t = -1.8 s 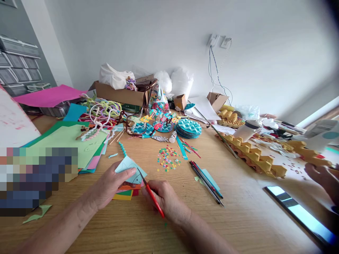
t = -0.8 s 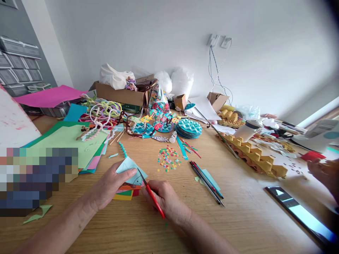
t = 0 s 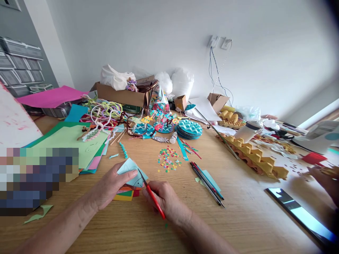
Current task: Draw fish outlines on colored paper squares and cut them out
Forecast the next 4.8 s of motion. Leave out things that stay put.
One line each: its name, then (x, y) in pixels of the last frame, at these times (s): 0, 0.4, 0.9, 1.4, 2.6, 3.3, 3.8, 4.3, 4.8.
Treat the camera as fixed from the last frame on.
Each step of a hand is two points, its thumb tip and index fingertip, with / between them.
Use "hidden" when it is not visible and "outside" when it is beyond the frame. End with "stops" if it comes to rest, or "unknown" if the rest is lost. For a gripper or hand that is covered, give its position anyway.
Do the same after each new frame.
left hand: (141, 171)/(139, 171) (141, 171)/(139, 171) (141, 171)/(138, 171) (140, 171)/(138, 171) (140, 171)/(138, 173) (141, 171)/(139, 176) stops

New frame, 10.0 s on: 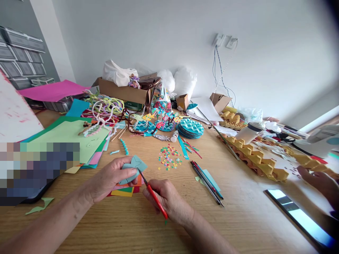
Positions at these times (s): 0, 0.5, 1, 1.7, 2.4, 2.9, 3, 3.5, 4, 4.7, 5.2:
light blue paper with fish drawing: (133, 169) (134, 168) (135, 169) (135, 168) (135, 169) (135, 168) (135, 168) (135, 169) (134, 171) (140, 172) (141, 172)
right hand: (140, 192)/(153, 202) (141, 191)/(154, 201) (140, 193)/(153, 202) (140, 192)/(152, 201) (141, 191)/(151, 202) (141, 190)/(150, 202) (141, 191)/(151, 202) (140, 192)/(153, 201) (141, 191)/(152, 201) (147, 182)/(147, 200) (145, 185)/(147, 201)

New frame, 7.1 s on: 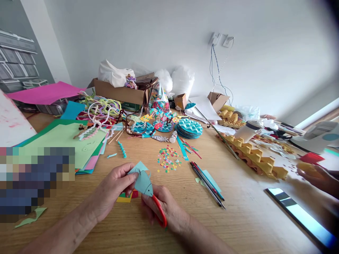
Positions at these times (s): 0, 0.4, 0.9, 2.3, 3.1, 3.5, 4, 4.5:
red-handled scissors: (154, 198) (154, 199) (154, 199) (154, 201) (153, 203) (154, 202) (156, 182) (164, 174)
light blue paper with fish drawing: (142, 179) (142, 179) (143, 180) (142, 184) (142, 188) (142, 188) (136, 175) (137, 192)
left hand: (142, 172)/(138, 180) (142, 172)/(137, 181) (141, 172)/(134, 182) (141, 173)/(133, 184) (142, 176)/(135, 187) (142, 176)/(133, 186) (136, 168)/(130, 171) (145, 185)/(140, 185)
right hand: (140, 191)/(145, 208) (141, 191)/(150, 209) (139, 191)/(150, 208) (138, 195)/(149, 208) (138, 193)/(147, 208) (138, 191)/(148, 206) (151, 175)/(152, 198) (146, 185)/(154, 180)

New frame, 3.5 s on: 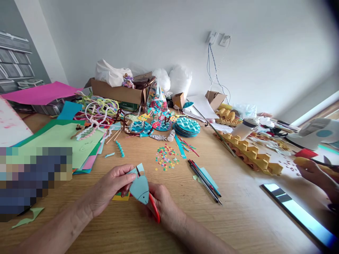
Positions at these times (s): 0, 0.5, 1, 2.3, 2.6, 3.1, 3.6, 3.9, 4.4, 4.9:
red-handled scissors: (151, 199) (154, 180) (161, 172) (162, 172) (157, 178) (145, 194) stops
light blue paper with fish drawing: (139, 186) (133, 173) (134, 190) (135, 177) (127, 172) (117, 166) stops
left hand: (139, 174)/(130, 184) (133, 166)/(127, 169) (142, 183)/(138, 183) (146, 180)/(140, 189) (139, 173)/(135, 184) (133, 165)/(132, 169) (137, 166)/(135, 171) stops
right hand: (135, 189)/(146, 203) (148, 173)/(150, 195) (143, 183)/(151, 178) (148, 178)/(153, 175) (146, 177)/(149, 185) (134, 191)/(144, 205) stops

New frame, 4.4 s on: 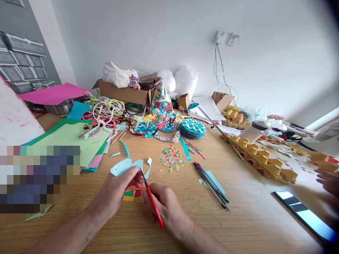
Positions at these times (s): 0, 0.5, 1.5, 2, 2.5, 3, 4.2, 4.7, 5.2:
light blue paper with fish drawing: (126, 167) (125, 167) (126, 167) (126, 167) (126, 167) (126, 166) (128, 167) (129, 174) (133, 181)
left hand: (142, 168)/(141, 172) (142, 167)/(141, 173) (140, 169)/(143, 175) (140, 169)/(141, 176) (140, 170)/(140, 176) (141, 170)/(140, 176) (140, 170)/(140, 176) (137, 165)/(135, 165) (141, 174)/(142, 174)

